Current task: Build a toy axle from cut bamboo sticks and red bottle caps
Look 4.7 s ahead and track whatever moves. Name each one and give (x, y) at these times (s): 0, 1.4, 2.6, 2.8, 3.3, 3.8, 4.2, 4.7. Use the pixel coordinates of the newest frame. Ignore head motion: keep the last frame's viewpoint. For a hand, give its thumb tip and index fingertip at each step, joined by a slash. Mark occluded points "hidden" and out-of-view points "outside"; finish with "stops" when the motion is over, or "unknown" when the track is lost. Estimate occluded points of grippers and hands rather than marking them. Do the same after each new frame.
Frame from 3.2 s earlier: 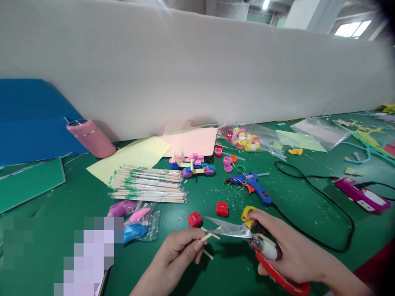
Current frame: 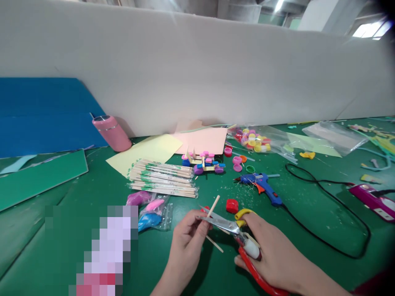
long bamboo stick: (209, 213) (208, 212) (212, 214) (214, 218) (215, 218) (216, 217) (216, 214) (214, 213)
left hand: (208, 220)/(212, 222) (205, 219)/(210, 226) (210, 222)/(210, 233) (212, 223)/(211, 233) (212, 224)/(213, 234) (214, 223)/(214, 232) (215, 221)/(213, 233) (214, 221)/(211, 233)
right hand: (239, 257)/(243, 232) (242, 243)/(241, 234) (244, 248)/(239, 232) (246, 253)/(241, 239) (246, 254)/(245, 242) (245, 254)/(245, 239) (244, 251)/(244, 234) (242, 251)/(245, 237)

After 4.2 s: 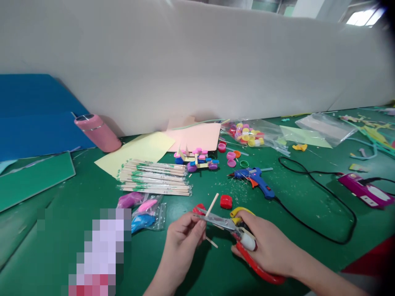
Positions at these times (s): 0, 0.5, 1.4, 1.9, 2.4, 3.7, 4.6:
scissors with red and yellow handles: (241, 234) (241, 234) (239, 236) (247, 236) (270, 218) (267, 216) (267, 216)
long bamboo stick: (208, 212) (206, 212) (205, 212) (187, 206) (186, 204) (206, 218) (195, 212)
left hand: (207, 220)/(206, 232) (206, 220)/(204, 232) (202, 221)/(202, 235) (188, 211)/(192, 219) (188, 207)/(192, 212) (205, 223)/(211, 222) (198, 214)/(202, 216)
right hand: (237, 247)/(237, 230) (235, 247)/(238, 232) (232, 248)/(237, 235) (241, 253)/(245, 234) (278, 232)/(282, 213) (212, 216)/(207, 224) (216, 207)/(212, 213)

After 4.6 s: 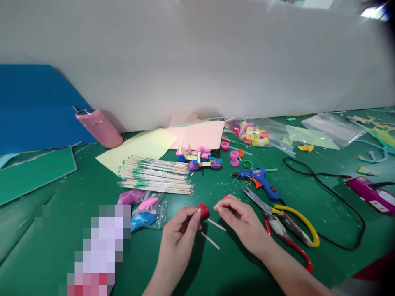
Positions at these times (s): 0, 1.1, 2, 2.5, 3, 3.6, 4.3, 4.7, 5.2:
scissors with red and yellow handles: (275, 220) (275, 221) (244, 242) (244, 246) (246, 243) (248, 243) stops
short cut bamboo piece: (216, 208) (203, 208) (193, 206) (195, 209) (199, 212) (203, 211) (205, 213) stops
left hand: (201, 214)/(204, 217) (203, 218)/(209, 219) (196, 222)/(204, 215) (199, 224)/(205, 216) (200, 225)/(209, 223) (202, 225)/(213, 227) (204, 228)/(215, 230) stops
right hand: (220, 208)/(215, 214) (288, 240)/(286, 215) (247, 265)/(244, 227) (242, 263)/(241, 231) (249, 261)/(242, 226) (254, 275)/(240, 230) (249, 262)/(248, 246) (247, 263)/(248, 251) (245, 258)/(248, 249)

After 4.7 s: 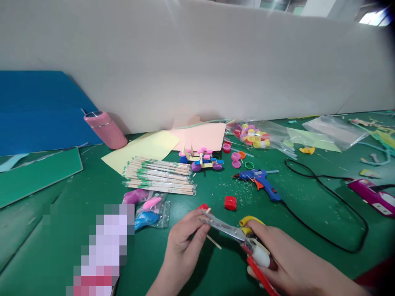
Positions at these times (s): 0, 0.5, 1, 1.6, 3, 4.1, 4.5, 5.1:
scissors with red and yellow handles: (251, 245) (251, 243) (253, 237) (249, 240) (250, 247) (251, 248) (255, 235) (253, 248)
short cut bamboo piece: (207, 212) (209, 212) (208, 212) (209, 213) (207, 229) (208, 231) (211, 225) (207, 231)
left hand: (207, 226)/(217, 227) (209, 226)/(218, 228) (209, 227)/(218, 224) (210, 227)/(218, 223) (208, 229)/(215, 236) (207, 229)/(213, 242) (212, 230)/(220, 225) (209, 229)/(214, 243)
right hand: (249, 261)/(250, 250) (247, 257)/(250, 248) (247, 257)/(252, 242) (246, 260)/(252, 248) (252, 273)/(251, 245) (245, 263)/(250, 248) (246, 250)/(253, 241) (249, 268)/(256, 251)

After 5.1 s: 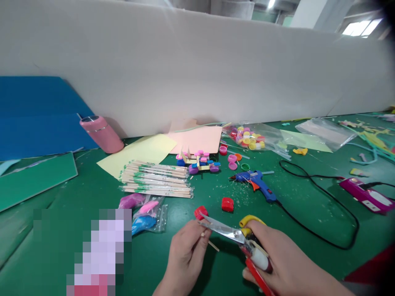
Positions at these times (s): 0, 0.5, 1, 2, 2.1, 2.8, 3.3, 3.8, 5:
scissors with red and yellow handles: (250, 248) (264, 227) (277, 227) (275, 221) (278, 221) (308, 218) (274, 222) stops
long bamboo stick: hidden (174, 220) hidden hidden hidden hidden (186, 235) (200, 252) (185, 211)
short cut bamboo piece: (204, 233) (181, 208) hidden hidden hidden hidden (193, 213) (210, 227) (211, 234)
short bamboo stick: (217, 228) (217, 228) (217, 228) (217, 228) (217, 228) (217, 228) (217, 228) hidden (211, 233)
short bamboo stick: (214, 246) (214, 246) (214, 246) (214, 246) (214, 246) (214, 246) (214, 246) (214, 246) (208, 235)
left hand: (207, 230)/(212, 244) (184, 216)/(187, 206) (191, 216)/(194, 201) (186, 220)/(190, 205) (186, 219)/(190, 205) (185, 221)/(188, 205) (195, 216)/(196, 200) (213, 227)/(213, 213) (190, 210)/(190, 197)
right hand: (246, 269)/(252, 251) (265, 233)/(264, 220) (281, 238)/(281, 222) (283, 233)/(280, 215) (286, 233)/(283, 215) (314, 232)/(312, 215) (277, 230)/(273, 214) (215, 221)/(210, 229) (215, 238)/(214, 237)

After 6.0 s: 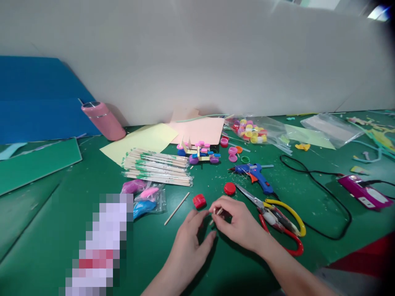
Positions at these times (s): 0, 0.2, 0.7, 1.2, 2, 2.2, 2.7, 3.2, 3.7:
short bamboo stick: (218, 214) (216, 215) (210, 219) (210, 218) (211, 220) (212, 220) (213, 219) (214, 220) (214, 225)
short bamboo stick: (214, 219) (213, 218) (209, 221) (208, 221) (210, 222) (210, 222) (210, 222) (211, 223) (212, 227)
left hand: (211, 231)/(213, 220) (211, 225)/(214, 232) (209, 221)/(215, 217) (211, 221)/(215, 228) (210, 222)/(212, 228) (210, 220)/(214, 228) (217, 228)/(214, 244) (216, 228)/(216, 241) (214, 226)/(216, 235)
right hand: (216, 216)/(211, 217) (216, 220)/(210, 219) (214, 224)/(209, 213) (210, 222)/(207, 219) (212, 224)/(206, 219) (212, 222)/(207, 220) (211, 225)/(209, 223) (209, 223)/(212, 225) (211, 231)/(212, 228)

